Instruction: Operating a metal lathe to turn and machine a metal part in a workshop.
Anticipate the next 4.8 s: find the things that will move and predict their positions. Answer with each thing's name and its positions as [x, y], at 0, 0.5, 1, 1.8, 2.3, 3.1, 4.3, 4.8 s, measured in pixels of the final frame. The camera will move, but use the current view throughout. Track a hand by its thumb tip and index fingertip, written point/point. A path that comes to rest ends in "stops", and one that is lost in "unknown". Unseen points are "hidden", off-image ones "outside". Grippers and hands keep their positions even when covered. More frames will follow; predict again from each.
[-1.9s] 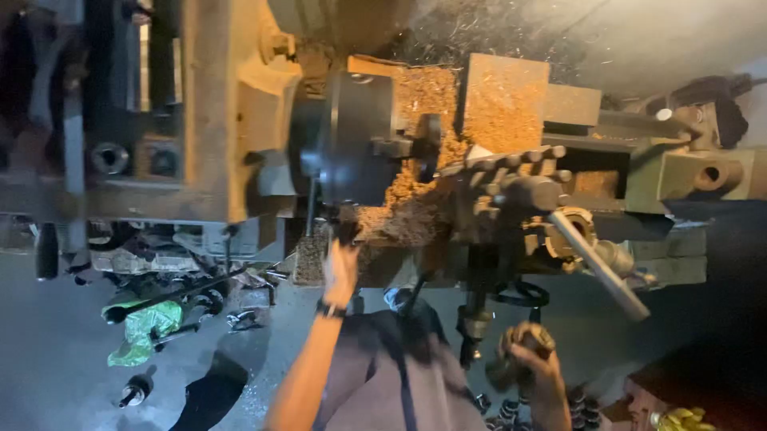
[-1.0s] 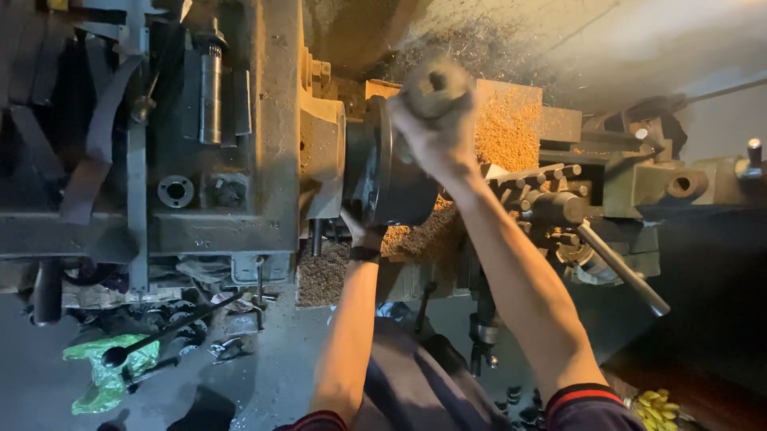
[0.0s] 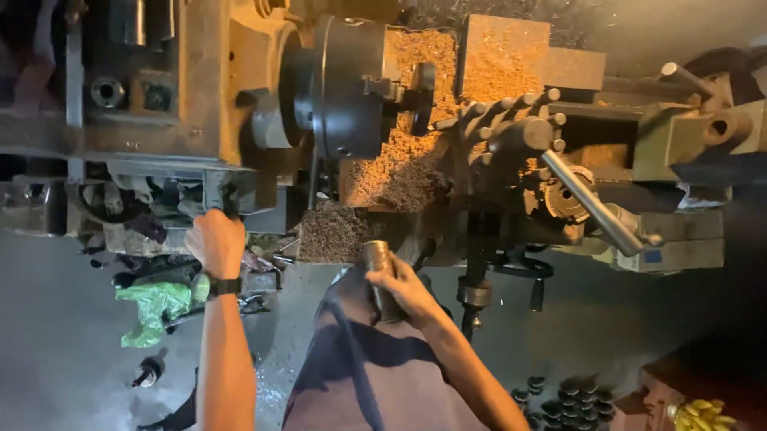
hollow metal cylinder: [382, 280] [392, 278] [394, 278] [402, 272] [420, 234] [361, 36] [379, 268] [386, 273]
round lathe chuck with workpiece: [350, 90] [350, 90] [350, 90] [347, 87] [350, 74] [393, 107] [331, 84] [331, 84]
small black switch lever: [228, 204] [224, 203] [230, 207] [225, 205] [225, 205] [225, 205] [208, 202] [213, 196]
left hand: [235, 216]/[226, 222] [232, 223]/[218, 194] [242, 219]/[211, 195] [397, 140]/[371, 92] [350, 132]/[351, 120] [330, 128]/[350, 110] [214, 213]/[206, 223] [230, 196]/[202, 195]
right hand: [370, 276]/[372, 255] [379, 273]/[379, 255] [383, 269]/[383, 260] [392, 282]/[393, 267] [403, 239]/[413, 219] [316, 44]/[333, 33] [373, 263]/[373, 250] [378, 268]/[379, 254]

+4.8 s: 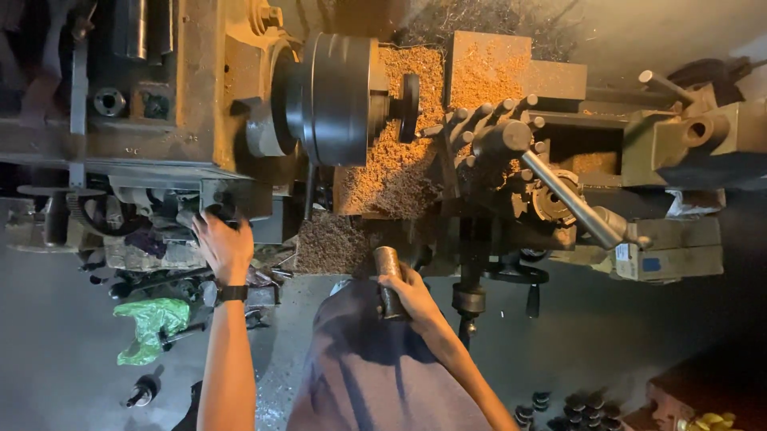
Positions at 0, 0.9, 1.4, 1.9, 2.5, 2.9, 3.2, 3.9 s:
hollow metal cylinder: [391, 283] [397, 278] [401, 276] [399, 277] [411, 296] [430, 308] [434, 273] [399, 114]
round lathe chuck with workpiece: [337, 99] [337, 99] [344, 105] [348, 104] [354, 111] [355, 110] [358, 127] [355, 113]
left hand: [239, 211]/[213, 210] [275, 211]/[266, 202] [289, 161]/[320, 138] [297, 159]/[319, 137] [320, 156]/[339, 140] [327, 161]/[339, 147] [315, 166]/[328, 152] [314, 155]/[333, 139]
right hand: [382, 278]/[383, 265] [391, 272]/[391, 267] [394, 271]/[396, 267] [391, 272]/[394, 267] [404, 295]/[406, 291] [412, 308]/[423, 292] [411, 275]/[422, 259] [363, 121]/[381, 99]

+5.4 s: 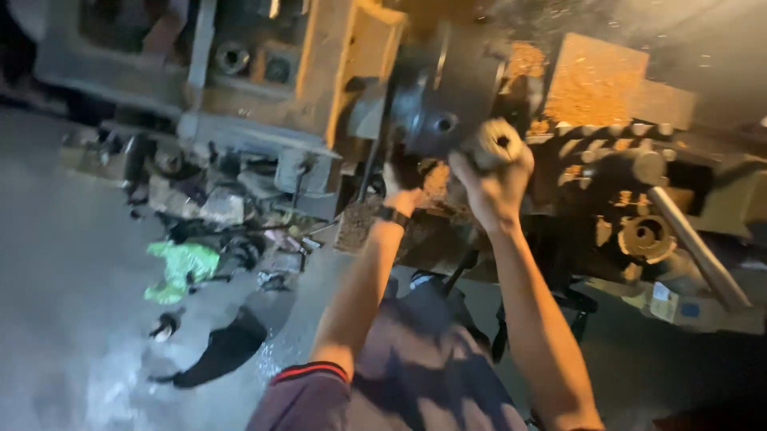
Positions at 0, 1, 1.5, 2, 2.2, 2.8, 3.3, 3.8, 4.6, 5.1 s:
hollow metal cylinder: [491, 153] [487, 270] [486, 268] [487, 275] [551, 309] [652, 273] [647, 291] stops
small black switch lever: [298, 187] [292, 176] [296, 170] [322, 194] stops
black carriage handwheel: [570, 299] [570, 299] [570, 299] [570, 299] [570, 299] [570, 299] [570, 299] [584, 318] [587, 305] [564, 301]
cross-slide crank with silver dial: [521, 308] [521, 308] [521, 308] [521, 308] [464, 252] [482, 332] [479, 318] [483, 321] [501, 311] [501, 311]
left hand: [393, 145]/[406, 135] [302, 172]/[283, 174] [309, 171]/[277, 172] [384, 223]/[378, 218] [470, 281]/[468, 274] [480, 324]/[465, 319] [498, 329]/[489, 326] [499, 335]/[494, 330] [521, 277]/[507, 292] [483, 273]/[476, 275]
right hand: [455, 155]/[471, 148] [453, 250]/[453, 250] [453, 249]/[453, 248] [462, 257]/[458, 261] [521, 293]/[514, 281] [586, 281]/[588, 265] [580, 310]/[579, 304] [558, 308]/[556, 291] [544, 295]/[540, 286] [553, 302]/[552, 283]

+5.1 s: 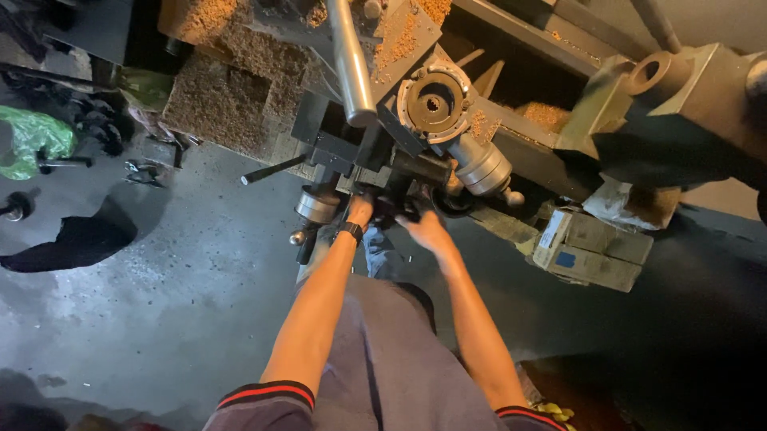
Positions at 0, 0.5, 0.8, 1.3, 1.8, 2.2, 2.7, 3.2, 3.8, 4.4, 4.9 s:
black carriage handwheel: [388, 205] [394, 204] [393, 207] [396, 212] [390, 211] [391, 214] [389, 210] [386, 201] [394, 192] stops
cross-slide crank with silver dial: [318, 205] [318, 205] [318, 205] [318, 205] [318, 205] [318, 205] [318, 205] [324, 203] [329, 190] stops
left hand: [367, 191]/[365, 194] [383, 196]/[374, 201] [384, 199]/[381, 200] [380, 197]/[366, 192] [378, 195]/[376, 195] [376, 188]/[369, 188] [394, 199]/[379, 208] [330, 221]/[323, 211] [328, 204]/[331, 205] stops
right hand: [399, 216]/[410, 198] [399, 216]/[413, 198] [410, 223]/[414, 211] [405, 224]/[416, 208] [407, 220]/[421, 216] [409, 219]/[416, 207] [407, 214]/[414, 205] [384, 201]/[405, 203] [396, 200]/[414, 188] [387, 191]/[408, 199] [383, 189]/[407, 200]

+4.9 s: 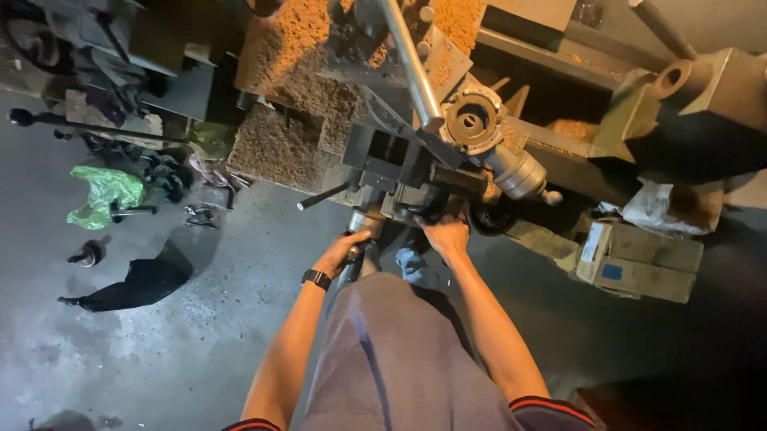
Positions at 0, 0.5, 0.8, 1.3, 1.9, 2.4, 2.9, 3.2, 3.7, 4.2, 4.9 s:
black carriage handwheel: [428, 215] [427, 216] [427, 217] [426, 215] [426, 216] [424, 216] [420, 223] [416, 224] [413, 223] stops
left hand: [365, 235]/[367, 237] [366, 235]/[368, 239] [365, 237]/[369, 239] [366, 236]/[370, 239] [367, 237]/[369, 240] [368, 235]/[372, 235] [364, 232]/[343, 223] [410, 237]/[402, 216] [407, 230]/[413, 214] [423, 233]/[420, 227] [415, 235]/[408, 219]
right hand: [416, 219]/[439, 227] [411, 217]/[432, 212] [409, 219]/[434, 226] [409, 217]/[432, 219] [403, 214]/[428, 221] [402, 215]/[428, 220] [449, 224]/[453, 218] [453, 224]/[457, 207] [446, 225]/[445, 213] [449, 219]/[451, 211] [443, 223]/[440, 215]

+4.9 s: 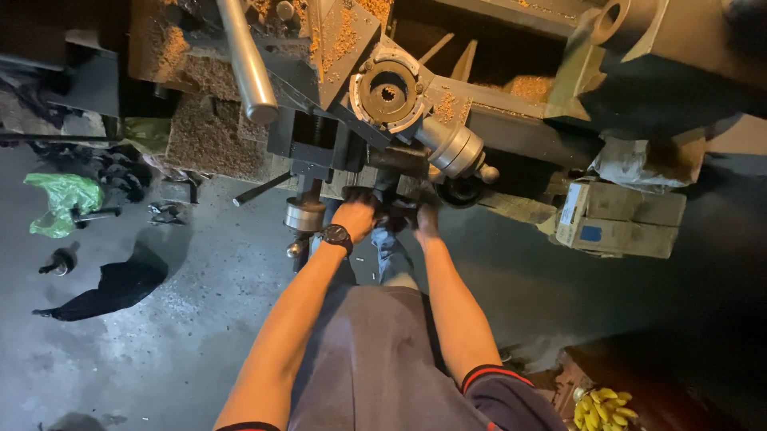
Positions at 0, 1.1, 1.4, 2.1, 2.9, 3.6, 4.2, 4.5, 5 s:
left hand: [380, 219]/[372, 202] [376, 217]/[376, 200] [371, 214]/[372, 206] [381, 221]/[377, 208] [380, 216]/[381, 208] [395, 226]/[393, 208] [303, 236]/[300, 236] [313, 238]/[314, 232] [314, 240]/[315, 229]
right hand: [420, 200]/[416, 191] [420, 206]/[415, 196] [419, 209]/[416, 204] [411, 207]/[409, 213] [417, 205]/[414, 197] [415, 200]/[413, 192] [416, 196]/[413, 182] [418, 193]/[414, 181] [417, 197]/[412, 192]

